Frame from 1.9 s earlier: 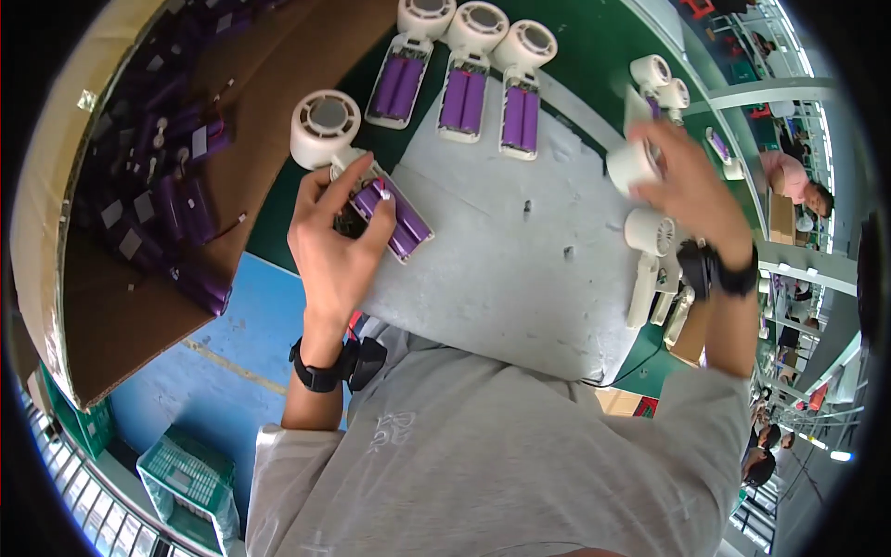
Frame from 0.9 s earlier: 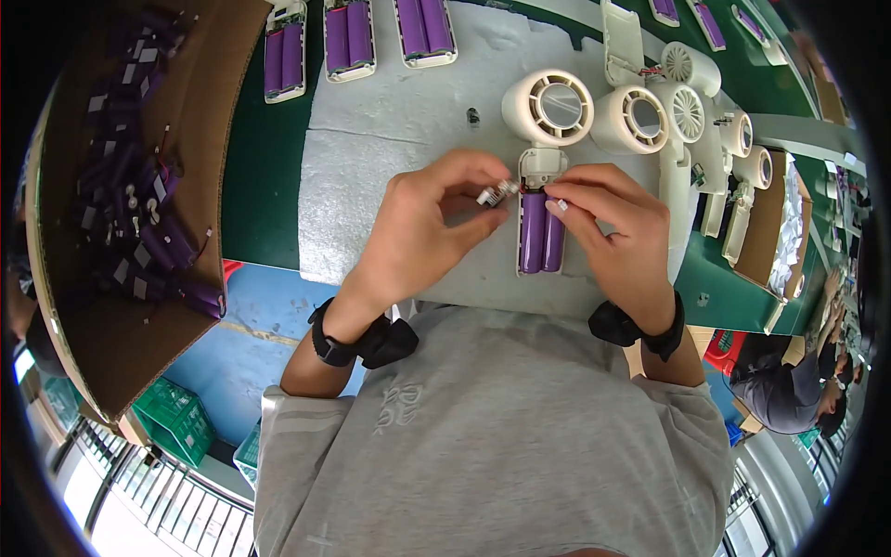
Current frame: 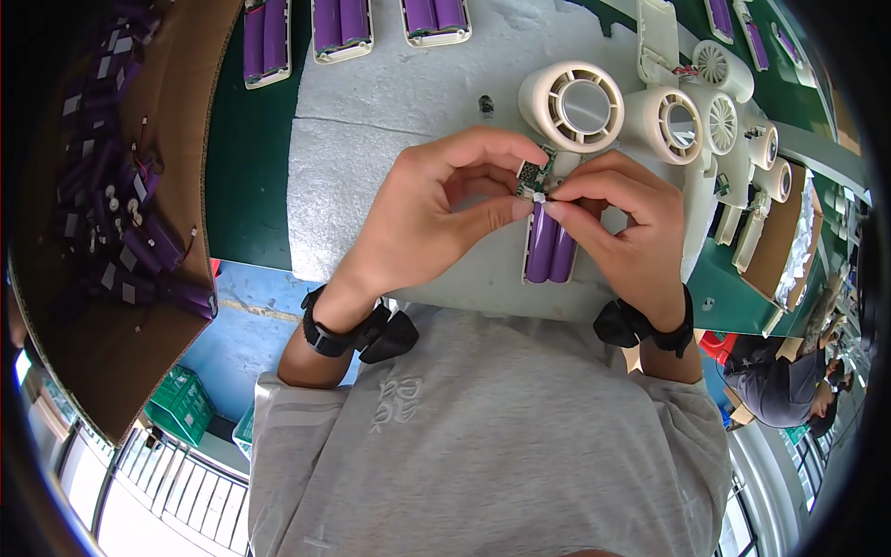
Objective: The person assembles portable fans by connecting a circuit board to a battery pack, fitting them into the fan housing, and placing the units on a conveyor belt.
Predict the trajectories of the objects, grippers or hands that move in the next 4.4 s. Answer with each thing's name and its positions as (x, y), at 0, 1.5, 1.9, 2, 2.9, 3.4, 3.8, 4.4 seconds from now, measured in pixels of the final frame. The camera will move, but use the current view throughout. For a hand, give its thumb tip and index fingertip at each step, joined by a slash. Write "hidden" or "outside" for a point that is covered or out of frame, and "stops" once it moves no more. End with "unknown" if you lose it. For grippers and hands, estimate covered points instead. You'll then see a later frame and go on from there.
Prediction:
left hand: (521, 216)/(542, 155) (520, 197)/(548, 152) (523, 197)/(549, 168) (516, 197)/(547, 163) (528, 203)/(553, 171) (521, 192)/(552, 162) (523, 188)/(555, 162) (520, 187)/(556, 156)
right hand: (555, 210)/(557, 193) (561, 192)/(574, 156) (559, 198)/(575, 146) (560, 199)/(571, 150) (568, 200)/(581, 170) (569, 197)/(581, 168) (569, 205)/(577, 177) (572, 193)/(577, 169)

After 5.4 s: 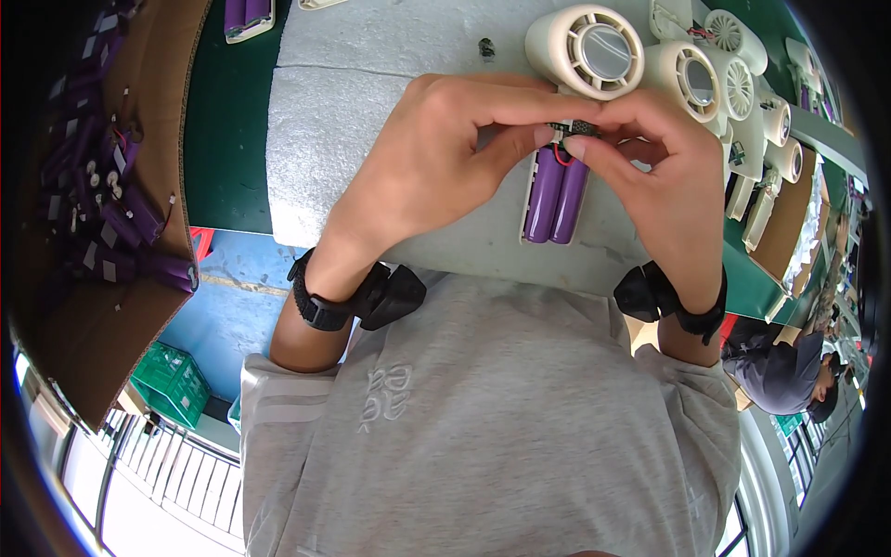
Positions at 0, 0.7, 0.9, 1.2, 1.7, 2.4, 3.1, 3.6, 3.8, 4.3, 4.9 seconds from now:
white fan with purple batteries: (568, 125) (570, 127) (569, 130) (565, 133) (559, 144) (558, 150) (557, 153) (561, 154) (564, 153) (560, 153) (569, 157)
left hand: (524, 133)/(573, 112) (535, 148)/(571, 126) (538, 161)/(576, 136) (539, 170)/(572, 142) (542, 187)/(572, 160) (537, 192)/(568, 166) (540, 189)/(570, 167) (543, 193)/(576, 166) (545, 189)/(582, 159) (543, 191)/(578, 161) (529, 180)/(571, 165)
right hand: (579, 138)/(593, 121) (587, 154)/(578, 118) (581, 167)/(578, 123) (580, 177)/(577, 132) (581, 198)/(576, 151) (583, 198)/(575, 147) (584, 205)/(574, 153) (575, 209)/(576, 152) (576, 208)/(579, 149) (575, 201)/(576, 149) (565, 218)/(580, 184)

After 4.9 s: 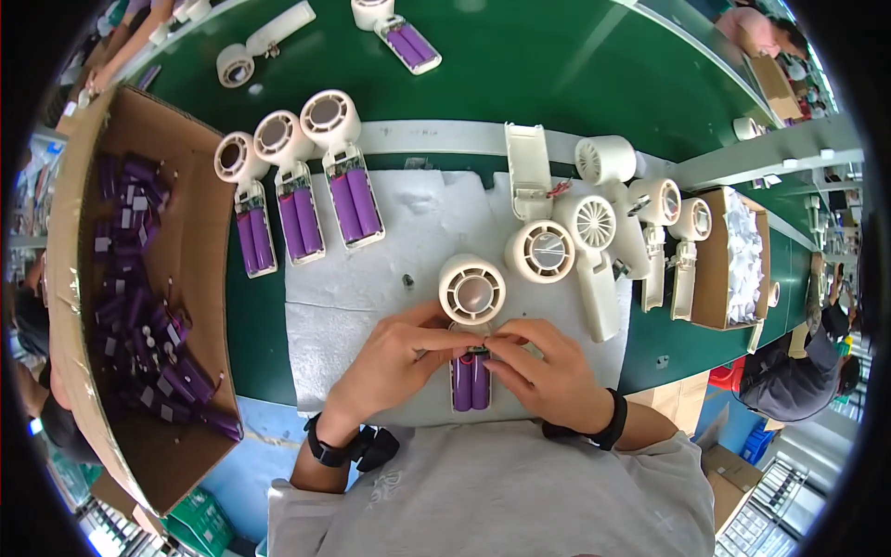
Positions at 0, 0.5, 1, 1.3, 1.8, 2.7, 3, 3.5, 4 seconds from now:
white fan with purple batteries: (472, 334) (473, 329) (507, 182) (638, 64) (674, 83) stops
white fan housing with empty handle: hidden outside outside outside outside (386, 180) (419, 244) stops
white handheld fan housing: (262, 45) (262, 45) (262, 45) (262, 45) (262, 45) (262, 45) (313, 31) outside (493, 342)
left hand: (459, 350)/(482, 334) (457, 339)/(475, 322) (472, 332)/(478, 274) (454, 323)/(467, 286) (451, 322)/(461, 292) (440, 294)/(448, 274) (412, 286)/(416, 274) (188, 294)/(171, 296) (174, 340)/(174, 314)
right hand: (490, 369)/(488, 347) (461, 395)/(469, 347) (537, 286)/(531, 198) (623, 80)/(629, 65) outside (401, 136)/(436, 103) (371, 5)/outside (537, 0)/outside (516, 361)/(521, 305)

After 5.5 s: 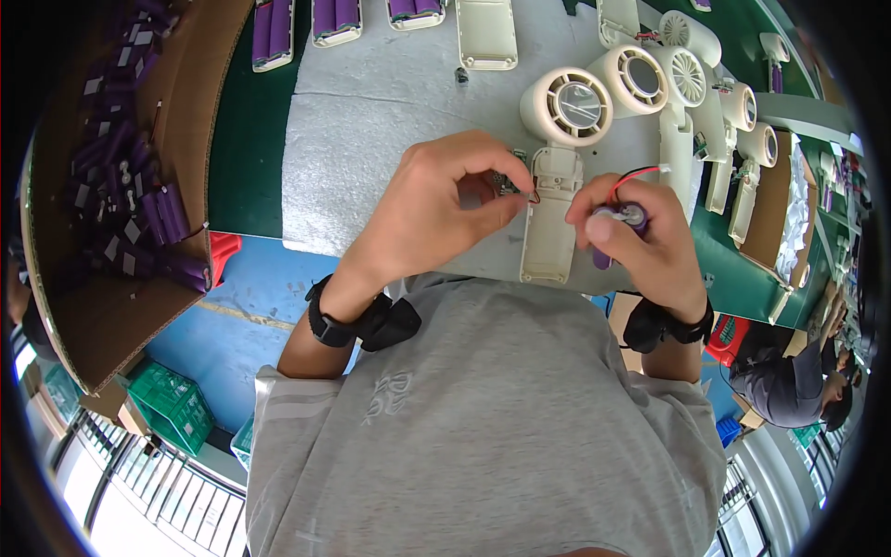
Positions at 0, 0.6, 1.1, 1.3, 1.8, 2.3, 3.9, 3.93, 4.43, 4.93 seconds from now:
purple battery pack: (617, 230) (588, 241) (615, 223) (618, 215) (609, 219) (605, 222) (610, 226) (610, 226) (606, 230) (612, 216)
left hand: (513, 209)/(526, 188) (535, 228)/(549, 206) (524, 212)/(524, 195) (516, 209)/(532, 182) (513, 206)/(532, 169) (514, 200)/(538, 161) (518, 200)/(557, 165) (518, 201)/(558, 164) (521, 188)/(557, 160) (512, 187)/(559, 174)
right hand: (586, 222)/(587, 221) (538, 257)/(572, 270) (556, 206)/(556, 191) (559, 195)/(557, 183) (552, 206)/(555, 198) (553, 205)/(560, 205) (565, 206)/(572, 183) (565, 205)/(572, 182) (565, 198)/(573, 173) (561, 198)/(583, 166)

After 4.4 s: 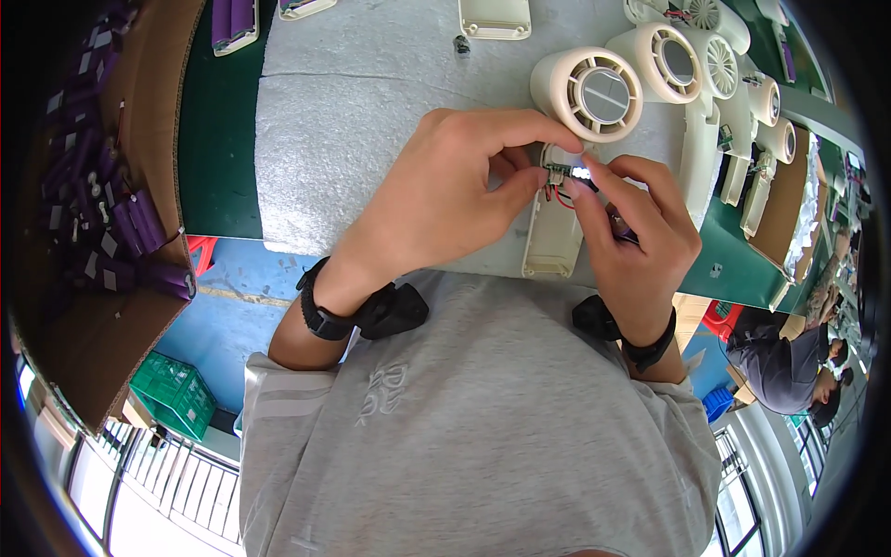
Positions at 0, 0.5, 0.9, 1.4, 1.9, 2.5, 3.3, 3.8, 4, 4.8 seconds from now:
purple battery pack: (622, 226) (628, 208) (614, 214) (596, 221) (587, 210) (600, 216) (608, 227) (594, 268) (585, 267) (547, 230)
left hand: (529, 174)/(571, 145) (518, 172)/(573, 160) (522, 173)/(577, 162) (526, 197)/(569, 175) (512, 185)/(543, 159) (521, 181)/(553, 161) (519, 182)/(551, 156) (528, 190)/(565, 162) (527, 192)/(569, 163) (540, 185)/(583, 163)
right hand: (577, 186)/(588, 161) (573, 184)/(599, 152) (597, 216)/(614, 192) (614, 245)/(619, 236) (595, 245)/(600, 228) (601, 224)/(609, 216) (592, 233)/(593, 188) (594, 341)/(575, 232) (584, 316)/(592, 217) (550, 276)/(563, 229)

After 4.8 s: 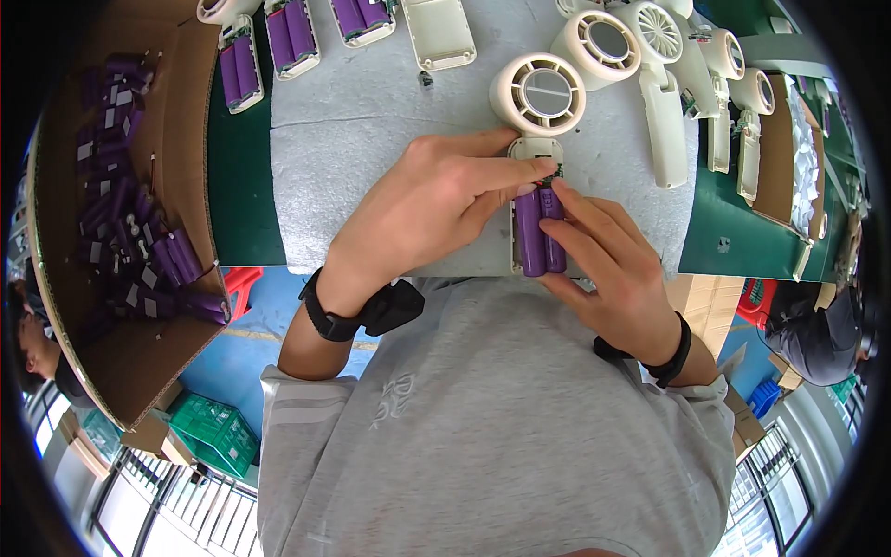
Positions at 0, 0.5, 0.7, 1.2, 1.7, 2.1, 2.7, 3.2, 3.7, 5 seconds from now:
white fan housing with open handle: (593, 33) (593, 33) (593, 33) (593, 33) (593, 33) (593, 33) (601, 21) (573, 93) (566, 125) (566, 125)
white handheld fan housing: (537, 160) (536, 157) (537, 157) (543, 169) outside outside outside outside stops
purple battery pack: (539, 231) (535, 226) (536, 224) (544, 231) (677, 30) outside outside outside stops
purple battery pack: hidden hidden hidden hidden hidden hidden hidden hidden (121, 246) (590, 192)
left hand: (518, 188)/(550, 160) (523, 214)/(548, 166) (523, 214)/(550, 163) (537, 231)/(562, 170) (568, 186)/(574, 85) (518, 158)/(526, 140) (209, 184)/(182, 177) (179, 214)/(169, 210) (121, 250)/(113, 236) (507, 173)/(541, 156)
right hand: (549, 275)/(546, 225) (530, 264)/(537, 186) (531, 255)/(538, 190) (526, 281)/(552, 192) (694, 35)/outside outside outside (614, 173)/(618, 146) (581, 220)/(599, 210) (563, 178)/(570, 166)

